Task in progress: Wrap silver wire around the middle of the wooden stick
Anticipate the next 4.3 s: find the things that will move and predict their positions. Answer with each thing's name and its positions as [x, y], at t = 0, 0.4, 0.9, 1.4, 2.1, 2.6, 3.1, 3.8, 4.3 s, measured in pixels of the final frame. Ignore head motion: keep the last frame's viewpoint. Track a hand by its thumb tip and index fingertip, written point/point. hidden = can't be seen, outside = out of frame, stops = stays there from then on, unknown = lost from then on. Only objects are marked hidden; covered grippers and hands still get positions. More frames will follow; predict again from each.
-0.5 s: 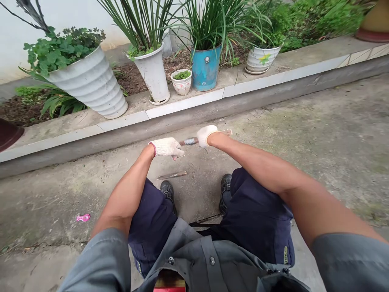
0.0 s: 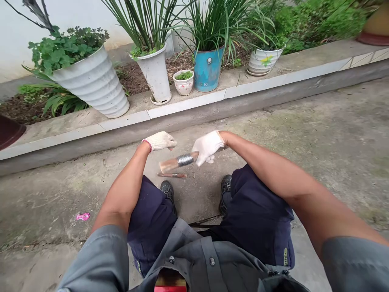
wooden stick with silver wire coil: [194, 157] [193, 154] [191, 151] [194, 130] [191, 140] [187, 149] [195, 133] [192, 143] [188, 154]
left hand: [176, 146]/[171, 150] [183, 150]/[176, 153] [178, 148]/[173, 151] [184, 151]/[178, 156] [181, 149]/[175, 155] [178, 149]/[174, 152] [181, 154]/[177, 156] [181, 150]/[176, 154] [178, 149]/[172, 153]

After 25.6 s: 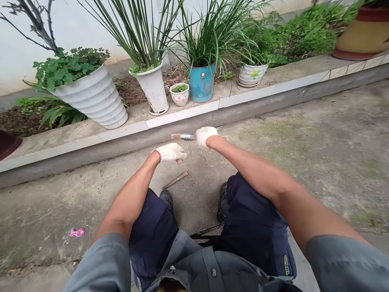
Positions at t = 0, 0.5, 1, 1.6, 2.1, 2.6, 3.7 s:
wooden stick with silver wire coil: [197, 137] [196, 138] [196, 139] [202, 159] [195, 125] [202, 151] [196, 135]
left hand: [185, 157]/[180, 162] [180, 152]/[175, 157] [188, 157]/[181, 164] [180, 144]/[176, 152] [185, 154]/[180, 159] [181, 147]/[176, 154] [186, 155]/[182, 161]

